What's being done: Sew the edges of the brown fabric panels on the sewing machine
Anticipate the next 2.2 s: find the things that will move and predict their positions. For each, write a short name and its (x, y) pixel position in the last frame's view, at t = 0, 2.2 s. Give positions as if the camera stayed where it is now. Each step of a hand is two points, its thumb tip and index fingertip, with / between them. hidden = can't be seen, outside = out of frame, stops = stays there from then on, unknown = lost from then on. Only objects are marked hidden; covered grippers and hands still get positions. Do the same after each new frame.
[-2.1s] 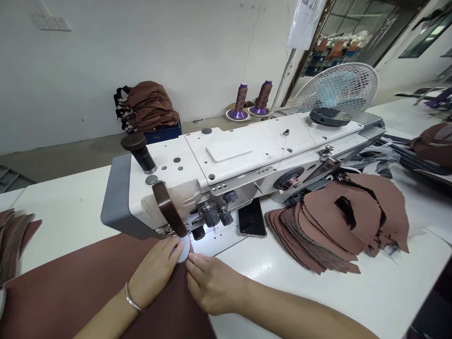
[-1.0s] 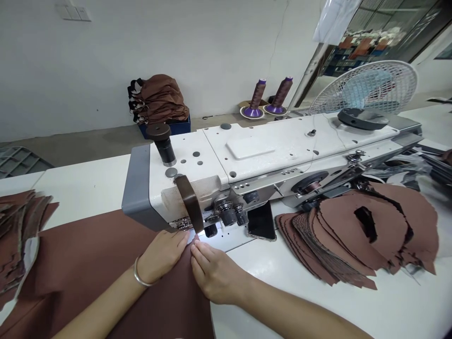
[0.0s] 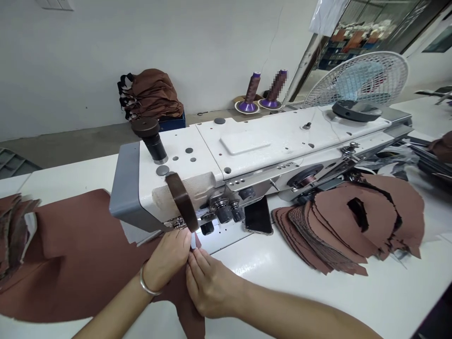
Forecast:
large curved brown fabric panel: (92, 259) (105, 239)
small gray-backed fabric strip: (194, 241) (181, 232)
left hand: (185, 239)/(187, 245) (181, 228)/(187, 220)
right hand: (193, 282)/(187, 268) (179, 265)/(172, 253)

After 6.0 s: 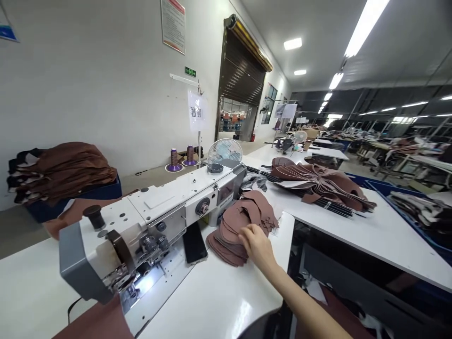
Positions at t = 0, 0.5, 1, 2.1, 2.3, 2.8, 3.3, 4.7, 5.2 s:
small gray-backed fabric strip: (247, 218) (243, 218) outside (99, 330) (102, 330) (103, 328) (105, 328) (113, 316) (124, 302)
right hand: (241, 234)/(240, 231) (238, 224)/(241, 227) outside outside outside outside/(134, 338) outside/(135, 336) outside/(135, 332) outside/(132, 331)

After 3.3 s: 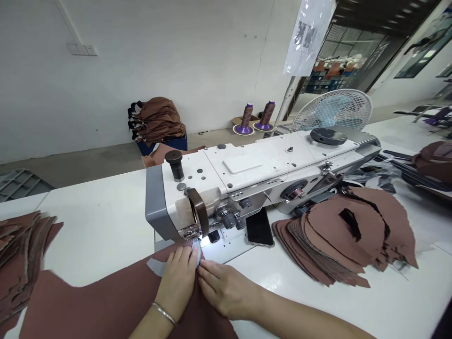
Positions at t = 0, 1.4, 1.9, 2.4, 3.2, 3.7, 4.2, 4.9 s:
large curved brown fabric panel: (109, 303) (112, 284) (112, 281) (113, 282) (122, 263) (117, 258) (115, 255) (109, 246)
small gray-backed fabric strip: (177, 259) (182, 252) (190, 246) (192, 245) (193, 247) (196, 250) (198, 254) (197, 247)
left hand: (186, 261)/(196, 248) (184, 255)/(194, 246) (184, 252)/(193, 246) (189, 259)/(195, 259) (186, 254)/(194, 255) (190, 256)/(196, 252) (190, 252)/(195, 249) (187, 255)/(191, 254)
right hand: (204, 290)/(197, 278) (204, 287)/(197, 274) (202, 285)/(195, 271) (199, 282)/(193, 265) (199, 295)/(193, 280) (195, 286)/(190, 272) (195, 297)/(187, 282) (190, 285)/(183, 267)

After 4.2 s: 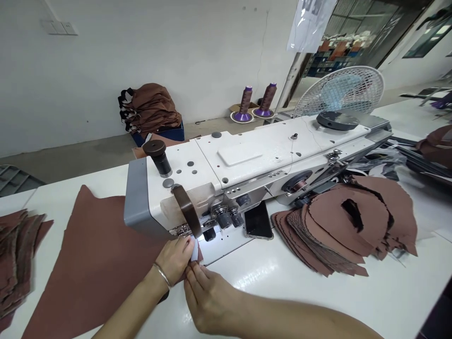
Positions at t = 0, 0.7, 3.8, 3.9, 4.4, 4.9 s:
large curved brown fabric panel: (99, 259) (95, 253) (157, 144) stops
small gray-backed fabric strip: hidden hidden (423, 201) (423, 201) outside (173, 319)
right hand: (192, 293)/(184, 278) (187, 280)/(179, 263) (421, 225)/(409, 211) (416, 225)/(406, 211) outside (192, 318)/(197, 330)

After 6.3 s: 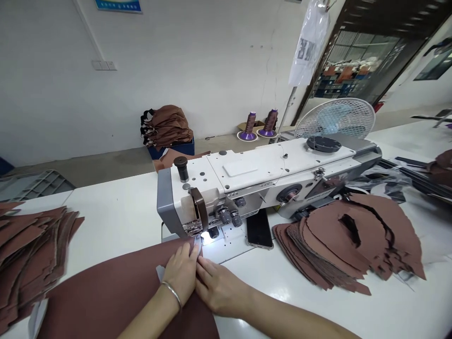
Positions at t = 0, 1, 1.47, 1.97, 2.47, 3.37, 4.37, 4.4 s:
large curved brown fabric panel: (117, 294) (120, 291) (124, 282) (128, 275) (129, 272) (132, 261) (127, 254) (126, 254)
small gray-backed fabric strip: (182, 260) (184, 261) (187, 254) (193, 247) (196, 247) (198, 244) (198, 249) (198, 249)
left hand: (190, 261)/(198, 246) (191, 262)/(198, 253) (193, 257)/(200, 249) (194, 254)/(199, 247) (187, 249)/(196, 249) (191, 247)/(195, 246) stops
right hand: (197, 287)/(191, 273) (201, 293)/(194, 277) (201, 281)/(198, 272) (203, 276)/(199, 269) (203, 275)/(201, 272) (203, 274)/(199, 264) (204, 282)/(199, 270) (203, 282)/(198, 270)

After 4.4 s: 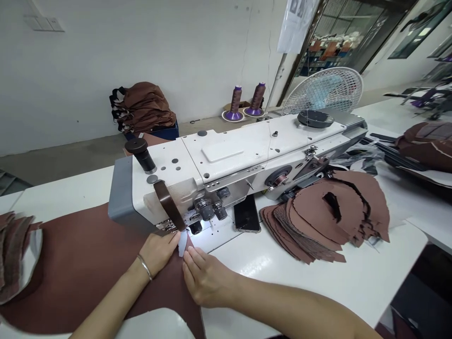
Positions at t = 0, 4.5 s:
right hand: (189, 277)/(183, 265) (172, 271)/(165, 261)

